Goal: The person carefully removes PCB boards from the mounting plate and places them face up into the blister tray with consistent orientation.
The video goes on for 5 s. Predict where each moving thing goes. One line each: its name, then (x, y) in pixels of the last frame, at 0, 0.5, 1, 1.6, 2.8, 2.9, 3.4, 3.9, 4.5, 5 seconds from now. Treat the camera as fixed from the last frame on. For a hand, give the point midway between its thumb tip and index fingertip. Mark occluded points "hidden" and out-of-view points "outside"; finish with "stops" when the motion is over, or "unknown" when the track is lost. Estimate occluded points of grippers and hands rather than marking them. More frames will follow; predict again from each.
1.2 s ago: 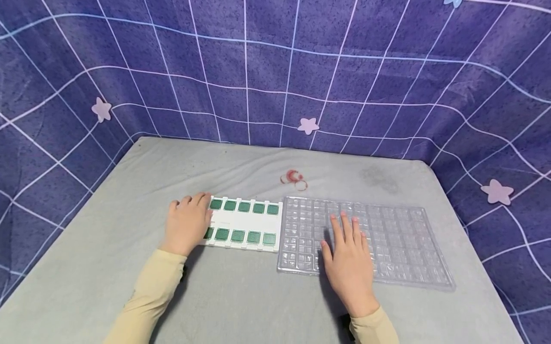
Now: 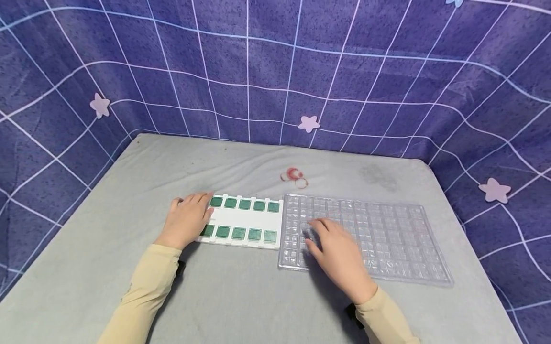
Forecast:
small green square PCB: (270, 236) (270, 236) (270, 236) (270, 236) (270, 236) (270, 235) (271, 234) (284, 226) (299, 202) (293, 201)
right hand: (302, 231) (272, 233) (267, 237) (267, 237) (267, 237) (267, 236) (268, 236) (280, 227) (295, 204) (289, 202)

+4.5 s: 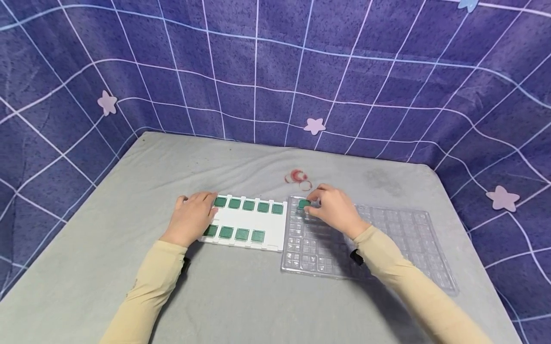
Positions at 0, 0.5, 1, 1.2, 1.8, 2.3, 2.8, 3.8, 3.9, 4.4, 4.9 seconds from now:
right hand: (300, 206) (293, 204) (292, 204) (292, 204) (293, 204) (290, 203) (279, 205) (274, 210) stops

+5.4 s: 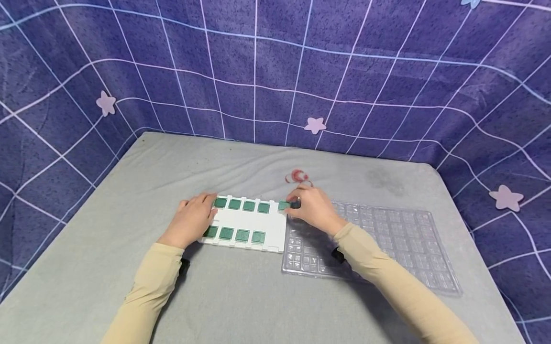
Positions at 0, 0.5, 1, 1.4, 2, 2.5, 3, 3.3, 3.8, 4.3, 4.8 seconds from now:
small green square PCB: (284, 205) (299, 199) (311, 201) (311, 204) stops
right hand: (280, 207) (295, 201) (307, 202) (307, 205) (307, 206) (307, 207) (307, 206) (308, 206) (303, 206) (279, 220) (259, 233)

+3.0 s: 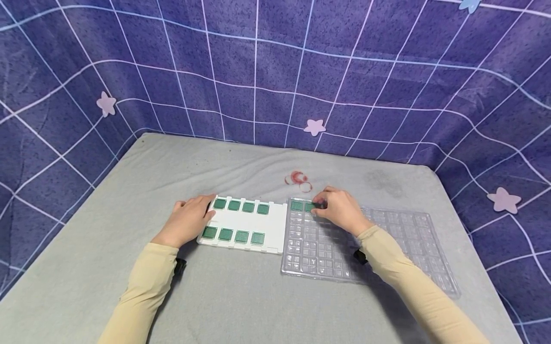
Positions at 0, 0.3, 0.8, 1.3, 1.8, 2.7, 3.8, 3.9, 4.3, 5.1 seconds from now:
small green square PCB: (257, 238) (257, 238) (257, 238) (257, 238) (257, 238) (257, 238) (258, 237) (258, 237) (262, 235) (281, 221)
right hand: (306, 208) (307, 208) (303, 207) (279, 221) (259, 234) (255, 240) (256, 239) (256, 239) (259, 236) (278, 222)

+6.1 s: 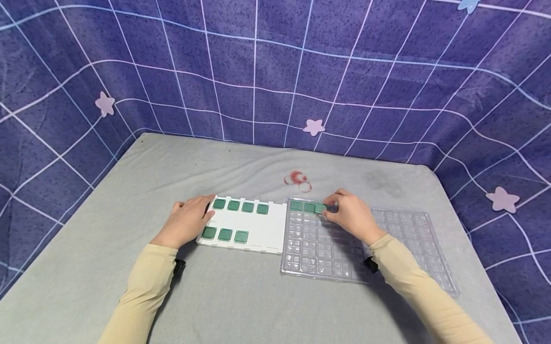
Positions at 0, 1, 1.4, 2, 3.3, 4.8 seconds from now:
right hand: (317, 209) (320, 209) (320, 208) (320, 209) (289, 202) (259, 210)

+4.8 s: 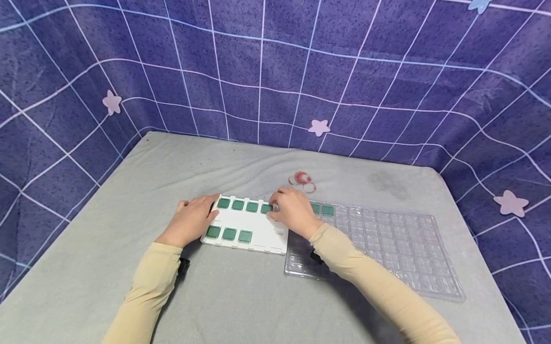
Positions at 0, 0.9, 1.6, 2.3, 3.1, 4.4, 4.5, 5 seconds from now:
small green square PCB: (266, 208) (267, 208) (275, 207) (296, 206) (326, 205) (341, 212) stops
right hand: (263, 210) (264, 210) (272, 208) (294, 207) (324, 208) (338, 212) stops

